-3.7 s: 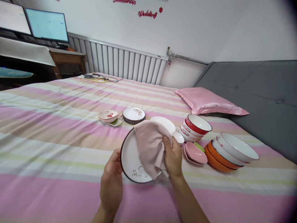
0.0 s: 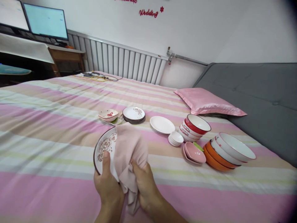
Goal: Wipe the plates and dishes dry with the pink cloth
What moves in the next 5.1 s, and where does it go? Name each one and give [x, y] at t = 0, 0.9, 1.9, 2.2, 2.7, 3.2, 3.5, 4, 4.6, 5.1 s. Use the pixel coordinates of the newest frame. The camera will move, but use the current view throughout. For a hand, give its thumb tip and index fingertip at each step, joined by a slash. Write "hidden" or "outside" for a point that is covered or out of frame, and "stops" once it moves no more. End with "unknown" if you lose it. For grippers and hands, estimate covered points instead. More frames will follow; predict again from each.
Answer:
white floral plate with dark rim: [116, 154] [134, 172] [133, 211] outside hidden outside outside outside outside outside
pink cloth: [130, 156] [138, 155] [152, 204] outside hidden outside outside outside outside outside
right hand: [130, 157]/[128, 155] [148, 145]/[146, 149] [157, 214]/[151, 200] unknown

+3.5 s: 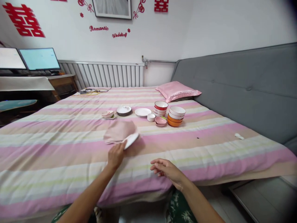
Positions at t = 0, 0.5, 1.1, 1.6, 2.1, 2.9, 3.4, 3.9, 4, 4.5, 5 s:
white floral plate with dark rim: [126, 140] [136, 165] [133, 165] [132, 165] [127, 163] [105, 143] [124, 147] [138, 143] [142, 138] [146, 133] [136, 142]
pink cloth: [119, 131] [128, 143] [126, 142] [126, 145] [125, 144] [129, 150] [133, 154] [133, 154] [133, 154] [132, 152] [129, 158]
left hand: [122, 147]/[126, 141] [129, 172]/[139, 168] [129, 171]/[136, 166] [130, 170]/[135, 165] [120, 168]/[127, 163] [96, 150]/[98, 142] [117, 152]/[121, 147] [127, 152]/[119, 142] [123, 150]/[119, 152] [127, 161]/[124, 166] [122, 168]/[118, 173]
right hand: [154, 163]/[152, 164] [153, 149]/[152, 147] [133, 130]/[135, 130] [124, 136]/[124, 134] [117, 127]/[118, 123] [146, 148]/[146, 143] [148, 141]/[145, 146] [149, 140]/[150, 141] [152, 137]/[154, 138] [155, 135]/[157, 135] [145, 142]/[146, 142]

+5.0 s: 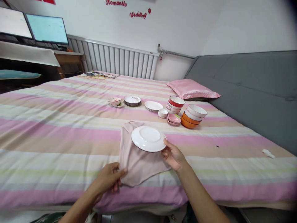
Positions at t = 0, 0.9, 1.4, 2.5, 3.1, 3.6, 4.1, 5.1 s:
white floral plate with dark rim: [149, 138] [141, 148] [141, 149] [138, 149] stops
left hand: [129, 167]/[123, 173] [124, 134]/[123, 135] unknown
right hand: [162, 140]/[162, 139] [155, 146]/[153, 145] [155, 146]/[152, 144] [159, 146]/[159, 145] [157, 148]/[155, 149] [141, 158]/[145, 143] [141, 140]/[145, 133] [140, 127]/[141, 127]

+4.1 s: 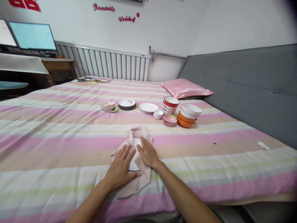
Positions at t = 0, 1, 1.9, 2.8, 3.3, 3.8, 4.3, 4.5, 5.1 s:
left hand: [139, 173]/[136, 149] [138, 175]/[133, 149] [137, 174]/[127, 149] [135, 171]/[129, 152] [139, 173]/[136, 148] [133, 165]/[129, 153] [126, 152]/[128, 150] [123, 152]/[125, 152] [124, 162]/[130, 159]
right hand: [137, 146]/[141, 137] [136, 131]/[137, 131] [128, 142]/[123, 142] [146, 162]/[146, 149] [137, 161]/[141, 141] [137, 150]/[137, 136] [150, 146]/[144, 147] [150, 147]/[144, 142] [127, 199]/[127, 181]

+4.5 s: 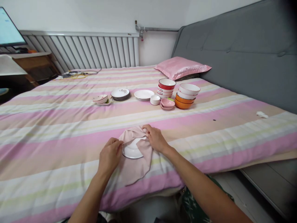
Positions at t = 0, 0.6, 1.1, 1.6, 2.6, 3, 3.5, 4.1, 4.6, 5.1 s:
pink cloth: [136, 156] [136, 147] [134, 144] [132, 143] stops
left hand: [121, 144]/[124, 144] [124, 153]/[129, 150] [115, 145]/[115, 144] [142, 161]/[145, 153] [145, 162]/[128, 148] [143, 159]/[126, 145] [146, 169]/[139, 151] [154, 169]/[149, 151] [158, 165]/[149, 147] [154, 170]/[140, 152]
right hand: [148, 135]/[141, 131] [132, 187]/[129, 170] [139, 148]/[135, 148] [140, 140]/[141, 139] [141, 147]/[147, 135] [139, 142]/[144, 131] [141, 152]/[146, 138] [152, 153]/[149, 141] [152, 147]/[147, 139] [148, 148]/[145, 141]

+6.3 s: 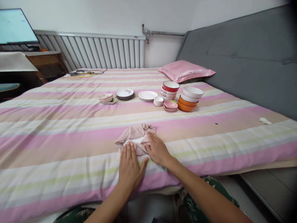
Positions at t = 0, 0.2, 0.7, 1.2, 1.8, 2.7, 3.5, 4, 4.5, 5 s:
white floral plate with dark rim: [137, 141] [137, 141] [137, 141] [137, 141] [137, 141] [135, 153] stops
pink cloth: [135, 138] [135, 138] [136, 138] [136, 139] [138, 140] [134, 167] stops
left hand: [147, 158]/[134, 143] [148, 159]/[136, 146] [153, 165]/[146, 149] [149, 160]/[145, 161] [136, 162]/[135, 166] [122, 163]/[117, 165] [117, 139]/[122, 137] [123, 141]/[124, 138] [128, 143]/[129, 144] [126, 146]/[127, 146]
right hand: [146, 144]/[147, 133] [146, 146]/[147, 134] [151, 148]/[148, 139] [158, 146]/[156, 144] [162, 147]/[165, 148] [151, 150]/[152, 150] [153, 133]/[148, 133] [153, 135]/[149, 134] [145, 139]/[145, 141] [144, 143]/[144, 146]

